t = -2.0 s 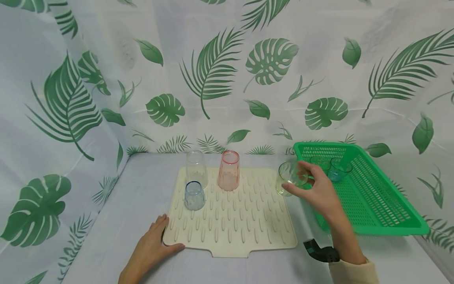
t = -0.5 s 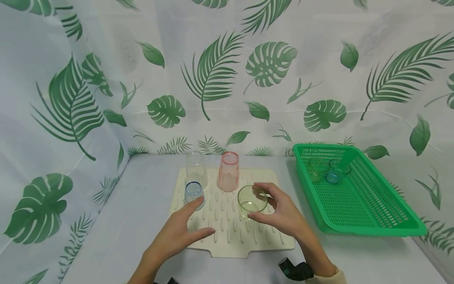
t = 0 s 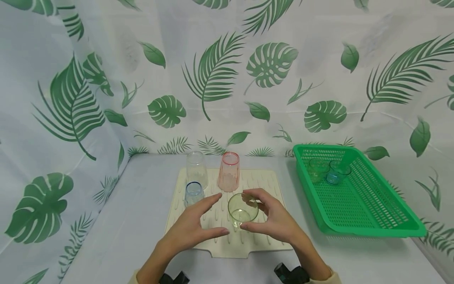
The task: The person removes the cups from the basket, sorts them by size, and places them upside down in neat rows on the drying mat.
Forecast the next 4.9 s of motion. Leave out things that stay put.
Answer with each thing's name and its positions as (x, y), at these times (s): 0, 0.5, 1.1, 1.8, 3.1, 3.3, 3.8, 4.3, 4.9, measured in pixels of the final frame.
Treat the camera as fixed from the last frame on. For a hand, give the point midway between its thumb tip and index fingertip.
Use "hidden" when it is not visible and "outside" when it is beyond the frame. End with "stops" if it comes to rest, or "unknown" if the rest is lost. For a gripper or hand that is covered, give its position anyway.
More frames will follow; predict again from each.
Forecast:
small yellow translucent cup: (242, 211) (239, 216) (235, 220) (231, 217) (232, 206) (232, 204) (236, 194) (233, 193) (229, 195)
left hand: (232, 212) (241, 214) (243, 218) (239, 216) (236, 214) (233, 214) (212, 218) (194, 223) (187, 227)
right hand: (250, 208) (245, 214) (243, 220) (235, 225) (248, 195) (247, 193) (246, 185) (241, 182) (236, 186)

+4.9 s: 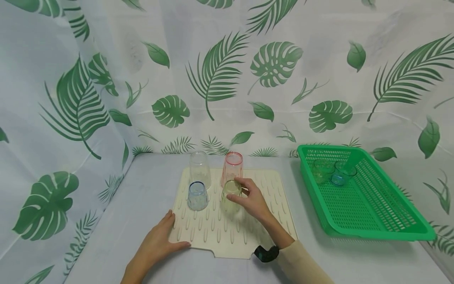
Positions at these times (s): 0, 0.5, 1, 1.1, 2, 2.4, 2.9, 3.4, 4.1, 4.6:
right hand: (239, 186) (239, 188) (238, 189) (239, 190) (247, 178) (260, 166) (290, 147) (315, 147) (339, 152) (337, 162)

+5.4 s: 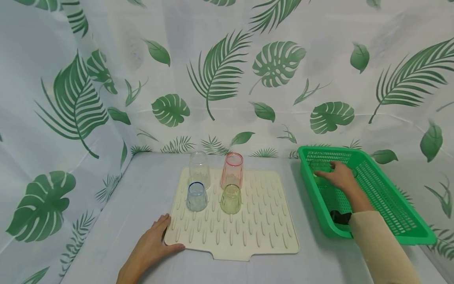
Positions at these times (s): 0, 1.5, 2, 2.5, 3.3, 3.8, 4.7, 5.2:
large yellow translucent cup: (323, 174) (322, 171) (327, 155) (323, 149) (302, 161) (285, 175) (264, 192) (259, 195)
right hand: (330, 166) (330, 161) (338, 150) (336, 144) (313, 155) (296, 169) (272, 189) (266, 193)

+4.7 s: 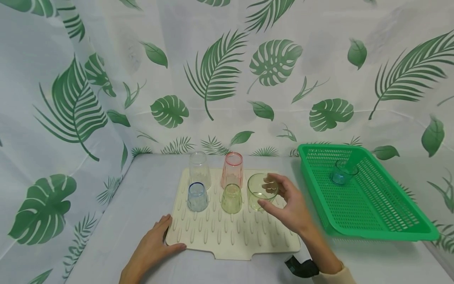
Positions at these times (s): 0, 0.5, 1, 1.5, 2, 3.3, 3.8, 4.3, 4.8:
large yellow translucent cup: (261, 191) (256, 194) (253, 197) (243, 205) (237, 213) (228, 212) (233, 214) (231, 215) (236, 210)
left hand: (187, 229) (189, 225) (214, 210) (241, 206) (242, 211) (234, 210) (230, 219) (233, 224) (214, 222)
right hand: (271, 188) (265, 191) (262, 194) (253, 202) (246, 211) (237, 220) (250, 207) (246, 204) (247, 199)

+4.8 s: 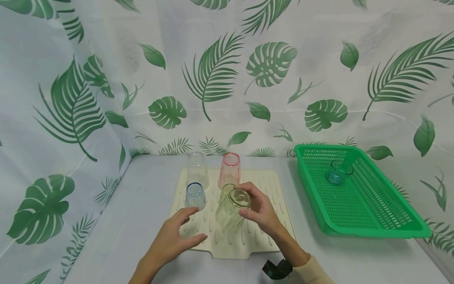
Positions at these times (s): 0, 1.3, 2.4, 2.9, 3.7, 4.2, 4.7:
large yellow translucent cup: (233, 209) (210, 211) (191, 219) stops
left hand: (212, 221) (184, 230) stops
right hand: (244, 198) (217, 201) (196, 212) (196, 213) (199, 209) (209, 195) (230, 172)

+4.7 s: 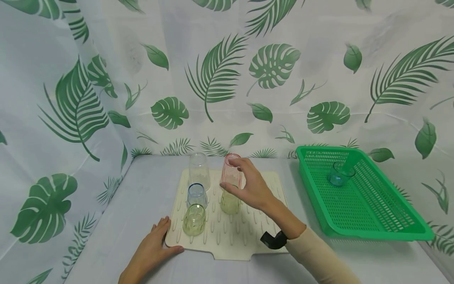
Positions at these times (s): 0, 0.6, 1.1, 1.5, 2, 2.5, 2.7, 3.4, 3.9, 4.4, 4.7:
teal blue translucent cup: (341, 174) (341, 174) (341, 174) (341, 174) (341, 174) (341, 174) (341, 174) (339, 174) (339, 174) (340, 166) (338, 157)
right hand: (233, 173) (267, 150) (299, 138) (324, 136) (349, 141) (356, 152) (356, 158) (351, 166) (352, 168) (352, 158) (351, 150)

